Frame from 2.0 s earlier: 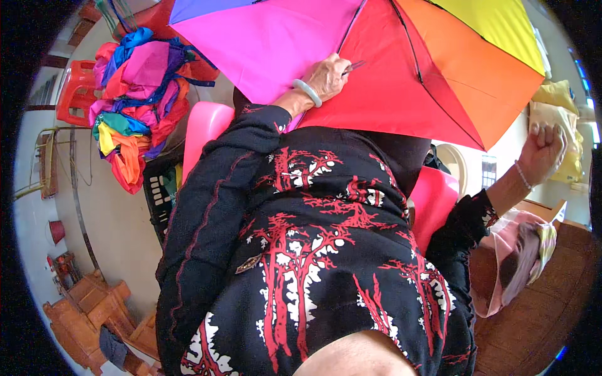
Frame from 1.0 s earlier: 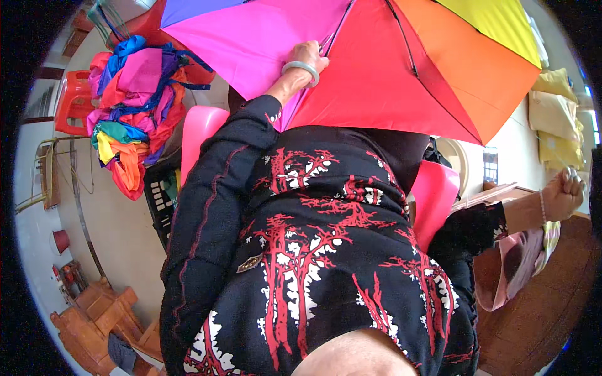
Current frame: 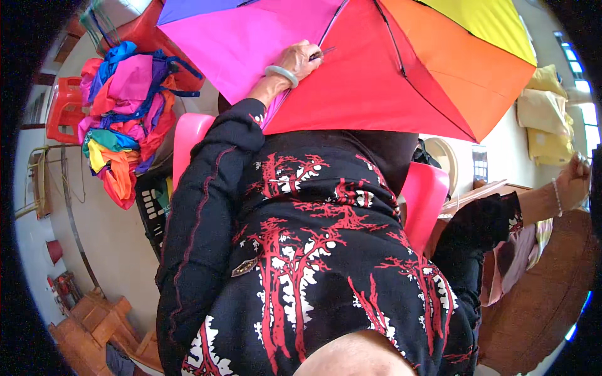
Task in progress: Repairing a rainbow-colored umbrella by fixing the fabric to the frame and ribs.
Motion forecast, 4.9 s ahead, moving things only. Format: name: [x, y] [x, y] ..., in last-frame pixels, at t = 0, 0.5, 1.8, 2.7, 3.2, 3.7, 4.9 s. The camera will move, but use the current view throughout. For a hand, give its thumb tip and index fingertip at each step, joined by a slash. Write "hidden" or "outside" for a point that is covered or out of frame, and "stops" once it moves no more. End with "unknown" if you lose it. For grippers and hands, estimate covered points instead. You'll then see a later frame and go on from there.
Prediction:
rainbow umbrella: [360, 38] [359, 36] [358, 30] [363, 30] [361, 24] [354, 39] outside
small thread snips: [318, 55] [310, 48] [296, 37] [310, 45] [307, 45] [303, 45] [317, 47]
needle with dark thread: [578, 155] [441, 8] [316, 53] [452, 35] [335, 45] [375, 41] [406, 28]
left hand: [319, 59]/[316, 55] [322, 52]/[320, 53] [311, 40]/[310, 44] [310, 48]/[305, 51] [308, 49]/[303, 51] [305, 49]/[301, 52] [322, 51]/[319, 43]
right hand: [583, 158]/[584, 157] outside [317, 63]/[317, 58] [471, 38]/[463, 35] [337, 41]/[337, 40] [373, 49]/[378, 49] [412, 25]/[415, 28]

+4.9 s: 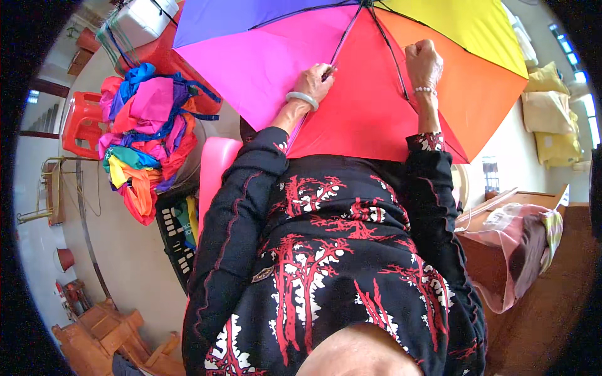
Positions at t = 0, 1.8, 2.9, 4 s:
rainbow umbrella: [365, 23] [366, 35] [353, 42] [365, 40]
small thread snips: [328, 72] [305, 62] [309, 66] [312, 66]
needle with dark thread: [409, 49] [328, 81] [366, 48] [341, 67]
left hand: [333, 76]/[330, 69] [319, 63]/[318, 69] [315, 68]/[311, 73] [317, 68]/[314, 71]
right hand: [414, 46]/[417, 48] [332, 90]/[329, 80] [385, 30]/[378, 29] [344, 65]/[345, 67]

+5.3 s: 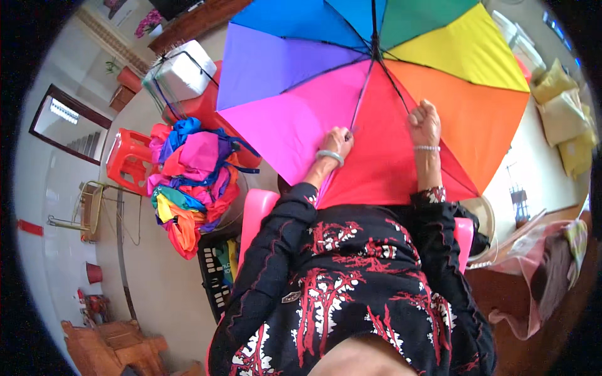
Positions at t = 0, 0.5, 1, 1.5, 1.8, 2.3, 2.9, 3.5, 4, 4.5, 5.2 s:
rainbow umbrella: [374, 61] [374, 57] [376, 57] [378, 55] [376, 57] [374, 57] [370, 77] [378, 85] [376, 84] [374, 77] [376, 65]
small thread snips: [348, 135] [338, 131] [329, 126] [337, 130] [340, 139] [351, 127] [348, 129] [346, 137] [345, 139] [346, 141] [335, 136]
needle with dark thread: [413, 113] [408, 115] [341, 136] [350, 136] [351, 133] hidden hidden [354, 133] [351, 136] [357, 131] [357, 131]
left hand: [351, 137]/[345, 136] [345, 131]/[341, 132] [338, 124]/[337, 126] [346, 131]/[345, 131] [340, 142]/[340, 135] [347, 135]/[344, 133] [351, 132]/[344, 133] [340, 139]/[337, 140] [340, 138]/[337, 141] [344, 148]/[337, 143] [341, 134]/[338, 141]
right hand: [423, 101]/[423, 107] [411, 113]/[409, 112] [344, 145]/[345, 143] [348, 142]/[351, 140] [350, 140]/[355, 138] [355, 139]/[358, 137] [356, 135]/[357, 133] [354, 135]/[356, 133] [354, 136]/[357, 134] [357, 129]/[359, 132] [356, 129]/[357, 133]

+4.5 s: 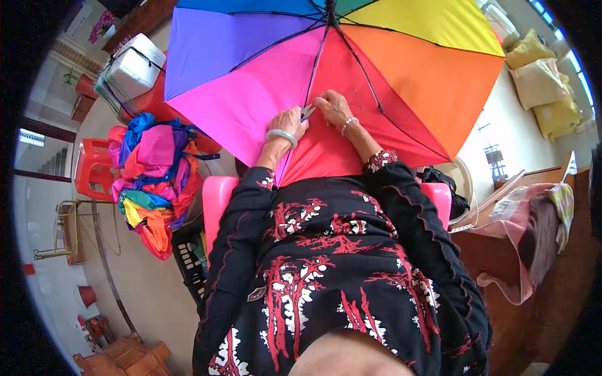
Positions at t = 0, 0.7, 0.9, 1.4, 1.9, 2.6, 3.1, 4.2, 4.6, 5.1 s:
rainbow umbrella: [331, 42] [333, 30] [335, 26] [323, 48] [323, 48] [323, 48] [323, 48] [311, 42] [312, 52] [317, 68]
small thread snips: [306, 113] [294, 109] [298, 112] [346, 160] [295, 101] [264, 78] [247, 80] [221, 78] [271, 93] [303, 97]
needle with dark thread: [317, 102] [317, 101] [318, 102] [327, 93] [324, 24] [309, 38] [540, 68] [483, 82] [449, 89] [435, 99]
left hand: [304, 120]/[297, 116] [300, 106]/[297, 114] [309, 109]/[302, 114] [350, 174]/[345, 169] [314, 101]/[315, 102] [289, 77]/[297, 81] [271, 81]/[273, 84] [227, 82]/[233, 86] [277, 108]/[274, 115] [299, 106]/[295, 108]
right hand: [317, 99]/[320, 102] [316, 100]/[317, 104] [317, 100]/[318, 104] [325, 90]/[322, 93] [338, 21]/[324, 24] [325, 25]/[313, 30] [550, 71]/[550, 68] [488, 82]/[484, 79] [452, 88]/[447, 89] [439, 98]/[435, 101]

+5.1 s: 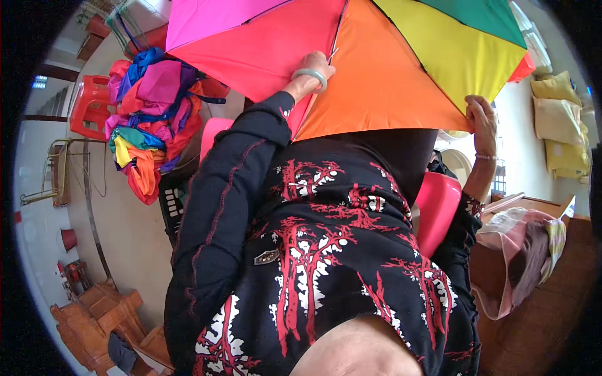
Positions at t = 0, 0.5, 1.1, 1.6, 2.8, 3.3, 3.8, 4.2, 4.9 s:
rainbow umbrella: [353, 33] [355, 20] [352, 12] [359, 15] [327, 37] stops
small thread snips: [331, 57] [331, 56] [327, 55] [323, 56] [307, 55] [306, 55] [308, 56] [307, 56] [299, 57]
needle with dark thread: [468, 100] [464, 107] [558, 77] [369, 52] [334, 68] [339, 55] [331, 60] [331, 59] [342, 58]
left hand: [325, 65]/[321, 66] [319, 61]/[317, 66] [319, 64]/[317, 62] [323, 63]/[321, 68] [316, 63]/[319, 68] [319, 62]/[319, 66] [320, 63]/[321, 67] [323, 60]/[324, 65] [310, 59]/[318, 66]
right hand: [473, 100]/[467, 101] [467, 106]/[463, 108] [567, 80]/[562, 72] [373, 45]/[367, 46] [335, 73]/[332, 74] [337, 60]/[339, 59] [330, 69]/[333, 68] [332, 64]/[333, 62] [344, 60]/[341, 59]

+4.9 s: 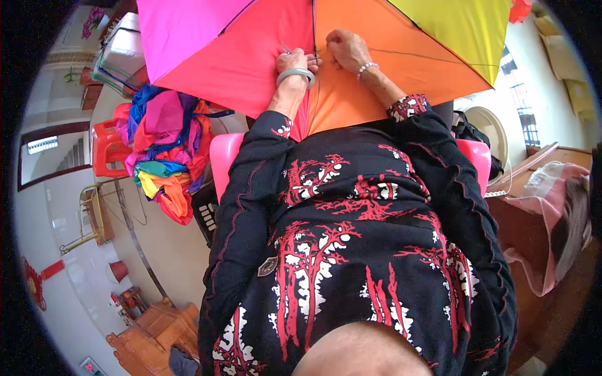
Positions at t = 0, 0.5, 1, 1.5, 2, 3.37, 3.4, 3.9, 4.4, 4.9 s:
rainbow umbrella: [316, 21] [314, 20] [308, 13] [308, 11] [309, 11] [313, 32] [314, 32] [311, 27] [308, 21] [312, 18]
needle with dark thread: [329, 39] [323, 50] [318, 47] [318, 46] [307, 38] [325, 45] [326, 45] [322, 44] [320, 44] [315, 41]
left hand: [298, 49]/[309, 54] [297, 51]/[300, 53] [294, 49]/[296, 52] [292, 48]/[294, 51] [297, 48]/[301, 52] [298, 48]/[307, 53] [299, 48]/[306, 53] [295, 48]/[299, 51] [299, 47]/[301, 51] [308, 47]/[308, 52]
right hand: [331, 41]/[329, 40] [327, 51]/[324, 55] [321, 48]/[319, 55] [319, 49]/[318, 57] [311, 48]/[311, 47] [328, 45]/[326, 46] [328, 44]/[326, 45] [324, 45]/[322, 45] [324, 44]/[321, 46] [317, 46]/[316, 45]

